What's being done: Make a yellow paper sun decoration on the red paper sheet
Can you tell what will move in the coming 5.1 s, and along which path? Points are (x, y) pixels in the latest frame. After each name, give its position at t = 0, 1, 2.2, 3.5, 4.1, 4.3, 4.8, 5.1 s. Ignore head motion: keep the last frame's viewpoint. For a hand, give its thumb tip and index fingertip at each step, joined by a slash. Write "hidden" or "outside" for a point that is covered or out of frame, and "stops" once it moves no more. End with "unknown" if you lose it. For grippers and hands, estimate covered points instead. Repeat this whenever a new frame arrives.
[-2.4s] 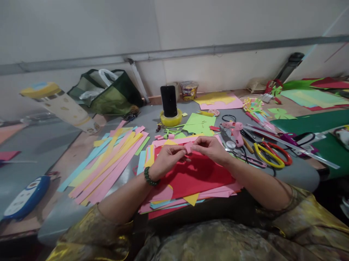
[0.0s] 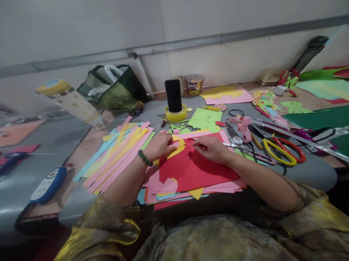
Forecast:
short pink paper strip: hidden hidden (201, 154) (62, 115) (186, 136) (202, 160) stops
pink hot glue gun: (242, 126) (242, 126) (242, 126) (242, 126) (242, 126) (242, 126) (240, 121) (248, 115)
left hand: (176, 148)/(171, 148) (176, 141)/(173, 145) (197, 155)/(199, 158) (55, 103)/(64, 113) (181, 138)/(188, 137) (197, 158)/(198, 158) (194, 160)/(198, 162) (194, 160)/(198, 162)
right hand: (195, 148)/(191, 149) (195, 145)/(192, 147) (221, 158)/(218, 151) (199, 121)/(205, 125) (204, 137)/(207, 140) (235, 137)/(241, 144) (236, 128)/(244, 133) (243, 122)/(242, 125)

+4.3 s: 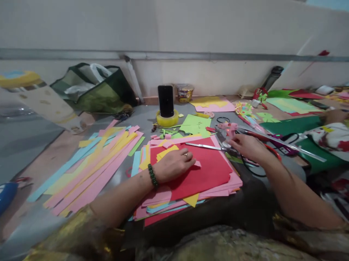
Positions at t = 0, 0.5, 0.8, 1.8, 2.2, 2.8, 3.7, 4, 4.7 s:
short pink paper strip: (196, 164) (195, 164) (195, 164) (194, 164) (195, 164) (194, 165) (190, 164) (187, 163) (187, 145)
pink hot glue gun: (229, 130) (229, 126) (235, 121) (218, 156) (219, 157) (236, 138) (231, 128) stops
left hand: (192, 162)/(191, 163) (188, 164)/(192, 167) (188, 165)/(191, 167) (192, 167)/(187, 169) (191, 166)/(187, 168) (190, 165)/(186, 166) (188, 165)/(183, 166) (189, 163)/(185, 161) (189, 145)/(184, 153)
right hand: (225, 141)/(231, 147) (225, 133)/(232, 138) (230, 127)/(230, 130) (216, 167)/(234, 173) (216, 169)/(237, 173) (226, 146)/(220, 145) (218, 146)/(225, 149) (189, 165)/(193, 164) (187, 150)/(185, 154)

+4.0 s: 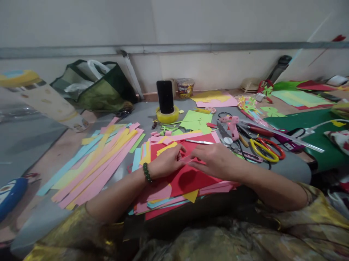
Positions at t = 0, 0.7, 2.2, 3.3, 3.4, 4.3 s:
short pink paper strip: (187, 159) (186, 142) (186, 145) (157, 138) (161, 137) hidden
left hand: (188, 160)/(185, 158) (187, 142)/(183, 150) (190, 147)/(185, 151) (157, 136)/(157, 138) (159, 137)/(158, 137) (167, 145)/(163, 149)
right hand: (187, 162)/(192, 161) (185, 148)/(184, 151) (186, 147)/(189, 138) (187, 149)/(184, 150) (187, 148)/(184, 151) (188, 146)/(184, 150)

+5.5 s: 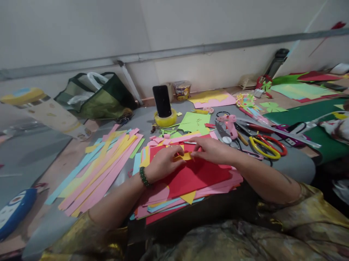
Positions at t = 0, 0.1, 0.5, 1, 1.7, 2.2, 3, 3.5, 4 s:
pink hot glue gun: (228, 124) (228, 124) (229, 122) (223, 131) (211, 152) (212, 155) (235, 120) (227, 120) (224, 123)
short yellow paper strip: (185, 156) (188, 157) (191, 160) (192, 160) (191, 161) (191, 160) (191, 161) (188, 161) (180, 151)
left hand: (184, 159)/(182, 158) (185, 161)/(183, 159) (188, 164)/(188, 166) (186, 164)/(188, 165) (187, 164)/(188, 166) (187, 164)/(188, 166) (187, 163)/(193, 159) (187, 167)/(191, 159) (183, 149)/(182, 153)
right hand: (193, 152)/(189, 143) (199, 154)/(198, 147) (224, 128)/(231, 133) unknown

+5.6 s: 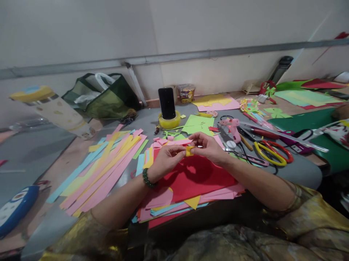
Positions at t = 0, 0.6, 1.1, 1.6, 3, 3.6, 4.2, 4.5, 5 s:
pink hot glue gun: (231, 128) (231, 128) (231, 128) (231, 128) (226, 147) (211, 159) (210, 156) (215, 154) (210, 157)
short yellow paper strip: (189, 151) (175, 147) (160, 149) stops
short yellow paper strip: hidden (182, 151) (178, 152) (177, 155) (191, 162) (191, 162) (190, 162) (190, 163) (180, 147)
left hand: (188, 153)/(190, 155) (173, 148)/(174, 148) (157, 141)/(155, 146) (185, 154)/(185, 149) (185, 163)/(188, 166) (185, 163)/(188, 167) (185, 163)/(189, 167) (184, 162)/(190, 162) (183, 150)/(176, 149)
right hand: (190, 151)/(189, 140) (193, 150)/(190, 141) (185, 154)/(185, 153) (189, 153)/(189, 156) (229, 156)/(241, 160) (214, 166)/(227, 171) (213, 163)/(228, 167) (216, 162)/(236, 168) (210, 165)/(209, 160)

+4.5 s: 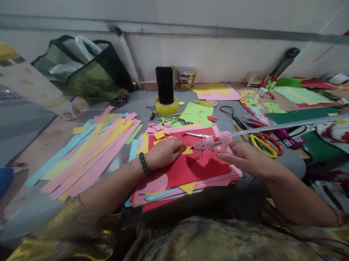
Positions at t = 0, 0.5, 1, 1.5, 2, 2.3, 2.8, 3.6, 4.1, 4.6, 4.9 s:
pink hot glue gun: (216, 143) (210, 145) (231, 110) (226, 116) (228, 115) stops
short yellow paper strip: (187, 151) (179, 133) (151, 109) (169, 123) (180, 135) (182, 131) (183, 130) (183, 133) (185, 136) stops
left hand: (181, 150)/(186, 151) (181, 137)/(173, 136) (151, 110)/(145, 112) (172, 127)/(163, 129) (182, 136)/(175, 141) (184, 137)/(181, 142) (182, 136)/(180, 144) (185, 135)/(180, 144) (186, 140)/(185, 147) (185, 142)/(183, 149) (185, 142)/(182, 149)
right hand: (214, 151)/(234, 158) (209, 154)/(208, 149) (223, 113)/(225, 119) (223, 124)/(230, 132) (188, 139)/(181, 141) (185, 136)/(187, 139) (188, 131)/(186, 135) (187, 135)/(187, 117) (188, 133)/(189, 119) stops

